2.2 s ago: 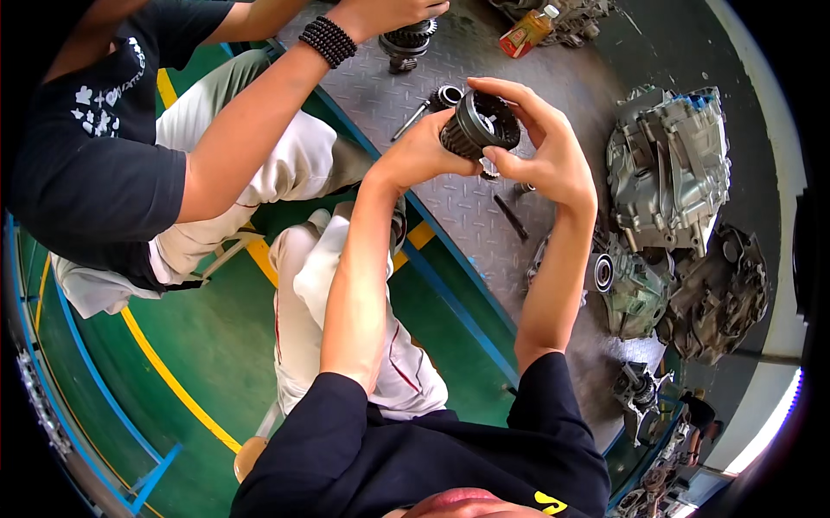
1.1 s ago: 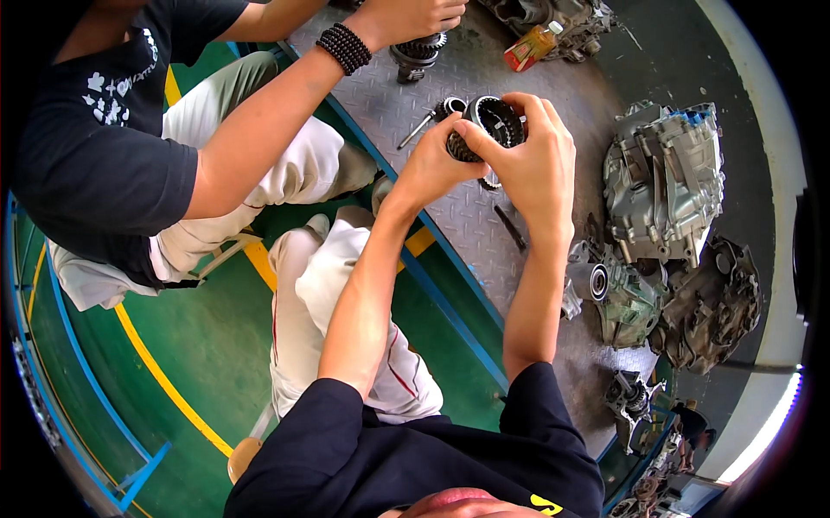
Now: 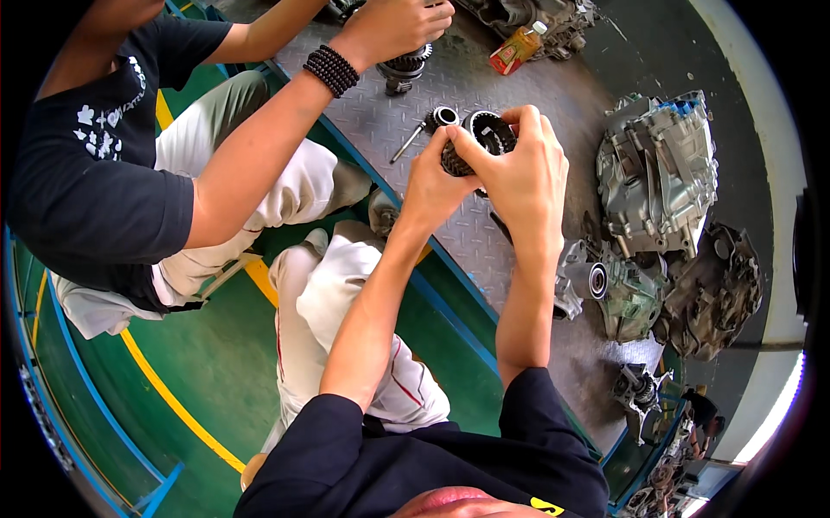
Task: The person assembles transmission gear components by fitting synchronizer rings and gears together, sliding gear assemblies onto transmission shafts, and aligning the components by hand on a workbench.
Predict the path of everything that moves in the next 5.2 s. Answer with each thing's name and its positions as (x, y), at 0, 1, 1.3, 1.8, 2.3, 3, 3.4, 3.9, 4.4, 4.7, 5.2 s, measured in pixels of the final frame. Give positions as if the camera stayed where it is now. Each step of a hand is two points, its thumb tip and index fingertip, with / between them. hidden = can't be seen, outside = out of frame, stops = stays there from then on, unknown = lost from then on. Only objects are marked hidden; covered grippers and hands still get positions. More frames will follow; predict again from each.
dark gear and synchronizer hub assembly: (468, 149) (470, 147) (469, 146) (472, 147) (478, 147) (468, 145) (467, 145) (475, 142) (485, 135) (492, 135) (476, 137)
steel synchronizer sleeve ring: (488, 136) (482, 138) (481, 138) (483, 140) (491, 138) (477, 136) (477, 136) (492, 133) (498, 124) (565, 105) (553, 130)
left hand: (489, 169)/(470, 140) (486, 168)/(469, 142) (485, 166)/(467, 143) (486, 171)/(475, 142) (491, 176)/(478, 139) (490, 172)/(478, 133) (489, 172)/(474, 135) (503, 167)/(479, 121) (480, 165)/(493, 145) (474, 162)/(485, 140) (479, 164)/(466, 124)
right hand: (462, 131)/(510, 123) (457, 133)/(503, 124) (453, 136)/(499, 125) (459, 146)/(499, 125) (521, 105)/(567, 48) (456, 149)/(464, 106) (454, 141)/(472, 105) (488, 116)/(482, 98) (482, 117)/(487, 93) (591, 86)/(554, 66) (591, 131)/(554, 90)

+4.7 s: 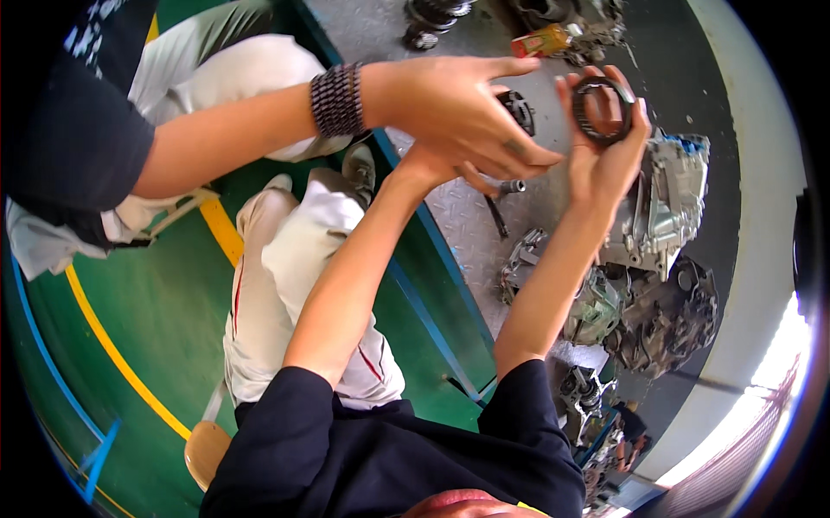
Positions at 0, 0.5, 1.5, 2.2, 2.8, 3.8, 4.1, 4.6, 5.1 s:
dark gear and synchronizer hub assembly: (515, 114) (499, 111) (468, 130) (497, 130) (490, 130) (456, 117) (456, 118) (461, 123) (439, 97)
steel synchronizer sleeve ring: (602, 109) (581, 127) (514, 118) (522, 133) (514, 134) (455, 118) (454, 120) (459, 125) (436, 103)
brass synchronizer ring: (491, 162) (491, 162) (491, 162) hidden hidden (483, 157) (503, 150) (515, 130) (439, 92)
left hand: (490, 136)/(505, 117) (496, 138)/(491, 96) (467, 105)/(486, 114) (468, 96)/(492, 114) (458, 93)/(482, 106) (449, 97)/(465, 115) (447, 95)/(467, 117) (451, 97)/(468, 100) (427, 80)/(453, 94)
right hand: (633, 101)/(602, 71) (616, 140)/(593, 92) (504, 141)/(522, 81) (491, 155)/(540, 93) (491, 156)/(527, 102) (472, 161)/(498, 151) (492, 153)/(510, 138) (500, 150)/(526, 116) (516, 101)/(528, 87)

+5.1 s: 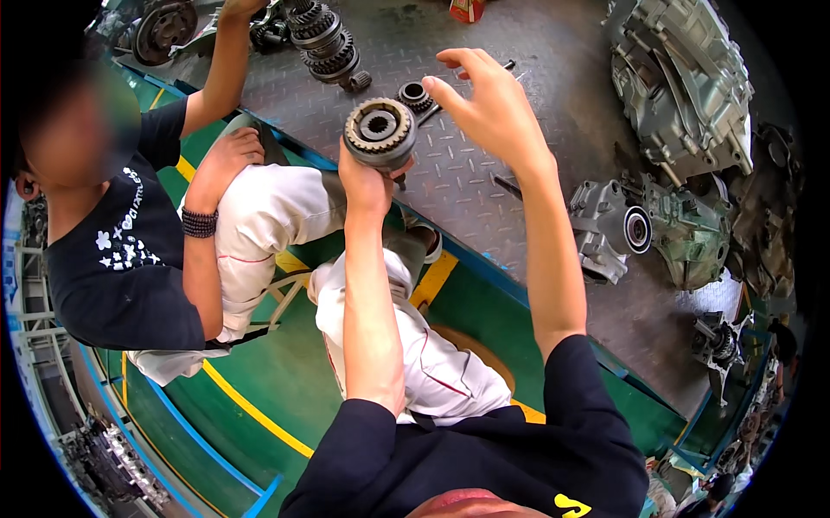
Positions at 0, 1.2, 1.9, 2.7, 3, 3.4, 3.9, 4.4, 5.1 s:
dark gear and synchronizer hub assembly: (379, 131) (371, 129) (382, 151) (390, 154) (396, 173) hidden hidden hidden hidden
steel synchronizer sleeve ring: (380, 137) (372, 134) (383, 143) (390, 144) (400, 165) hidden hidden hidden hidden
silver toothed gear with wide bore: (414, 96) (429, 50) (381, 114) (384, 116) (397, 141) (431, 169) (426, 193) (435, 213) (417, 202)
left hand: (355, 128)/(392, 117) (342, 127)/(375, 122) (348, 131)/(385, 123) (355, 131)/(388, 124) (374, 143)/(389, 134) (423, 169)/(412, 146) (397, 174)/(414, 166) (380, 168)/(421, 160) (379, 186)/(395, 168)
right hand: (431, 88)/(440, 61) (429, 47)/(423, 38) (371, 149)/(383, 79) (380, 147)/(383, 78) (388, 182)/(400, 97) (440, 206)/(431, 112) (432, 231)/(428, 131) (432, 258)/(444, 156) (418, 240)/(433, 138)

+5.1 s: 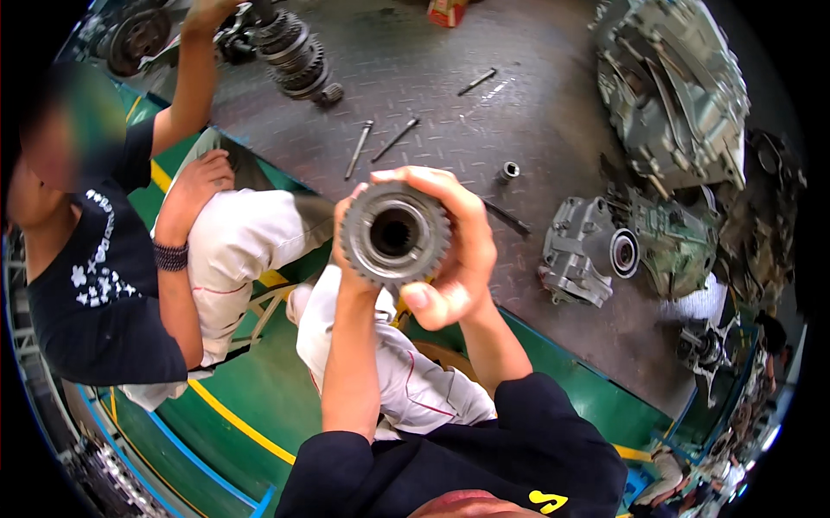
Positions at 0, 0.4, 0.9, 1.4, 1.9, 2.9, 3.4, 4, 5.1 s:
dark gear and synchronizer hub assembly: hidden hidden hidden (393, 199) (376, 197) (384, 183) (378, 185) (381, 186) (372, 174)
steel synchronizer sleeve ring: hidden hidden hidden (396, 189) (380, 187) (389, 173) (383, 175) (386, 176) (377, 165)
silver toothed gear with wide bore: (396, 234) (380, 196) (395, 195) (401, 160) (390, 163) (405, 148) (398, 151) (400, 149) (388, 143)
transmission shaft with gears: (289, 52) (289, 52) (289, 52) (289, 52) (289, 52) (286, 57) (289, 48) (273, 57) (253, 56)
left hand: (355, 210)/(372, 190) (368, 188)/(365, 155) (379, 183)/(380, 161) (354, 163)/(383, 153) (340, 174)/(364, 163) (364, 157)/(381, 154) (362, 154)/(379, 141) (357, 164)/(372, 150) (362, 159)/(369, 146)
right hand: (397, 289)/(412, 176) (391, 246)/(402, 145) (402, 242)/(403, 142) (454, 142)/(414, 80) (350, 110)/(350, 81) (281, 25)/(293, 18) (290, 6)/(296, 9) outside outside

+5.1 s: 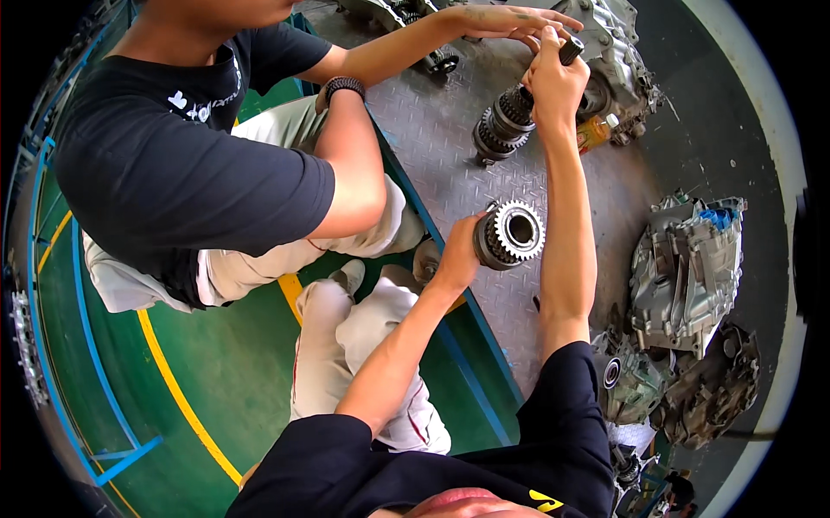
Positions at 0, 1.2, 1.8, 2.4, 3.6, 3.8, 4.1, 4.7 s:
dark gear and synchronizer hub assembly: (492, 243) (495, 253) (492, 256) (466, 182) (472, 151) (472, 153) (479, 151) (482, 151)
steel synchronizer sleeve ring: (499, 240) (503, 248) (500, 253) (471, 176) (478, 146) (478, 147) (484, 146) (491, 144)
silver toothed gear with wide bore: (517, 231) (521, 237) (518, 242) (484, 162) (492, 134) (490, 133) (497, 132) (504, 133)
transmission shaft with gears: (511, 117) (540, 128) (544, 129) (557, 132) (614, 57) (603, 62) (582, 67) (560, 71)
left hand: (493, 230)/(500, 222) (489, 229)/(498, 227) (489, 243)/(490, 225) (455, 153)/(480, 170) (459, 130)/(476, 152) (460, 131)/(476, 150) (469, 132)/(484, 150) (477, 131)/(485, 151)
right hand: (546, 31)/(533, 53) (599, 42)/(593, 66) (592, 46)/(586, 65) (586, 54)/(578, 77) unknown

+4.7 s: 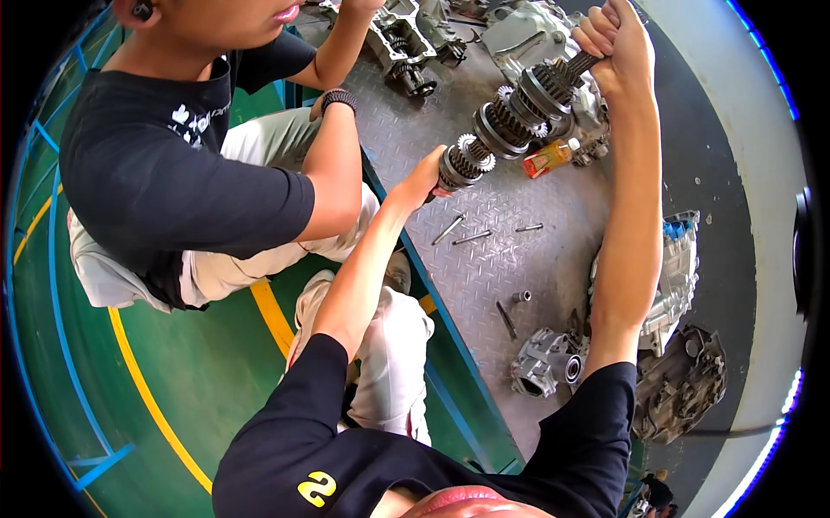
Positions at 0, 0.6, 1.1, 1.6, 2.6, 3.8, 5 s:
dark gear and synchronizer hub assembly: (454, 170) (464, 170) (464, 169) (470, 172) (477, 180) (478, 177) (481, 188)
steel synchronizer sleeve ring: (462, 163) (471, 165) (475, 162) (478, 167) (485, 175) (489, 171) (490, 184)
silver toothed gear with wide bore: (475, 154) (484, 156) (486, 155) (488, 160) (497, 168) (502, 164) (504, 179)
transmission shaft with gears: (528, 107) (536, 115) (534, 118) (544, 124) (543, 135) (550, 132) (564, 154)
left hand: (450, 151)/(457, 170) (451, 152)/(459, 173) (457, 157)/(463, 177) (459, 185)/(458, 165) (468, 208)/(472, 200) (486, 204)/(483, 187) (463, 214)/(468, 203)
right hand: outside/(620, 21) (627, 7)/(629, 32) (618, 11)/(621, 30) (630, 21)/(629, 35) (656, 24)/(659, 56) (640, 26)/(651, 57) (674, 70)/(685, 103)

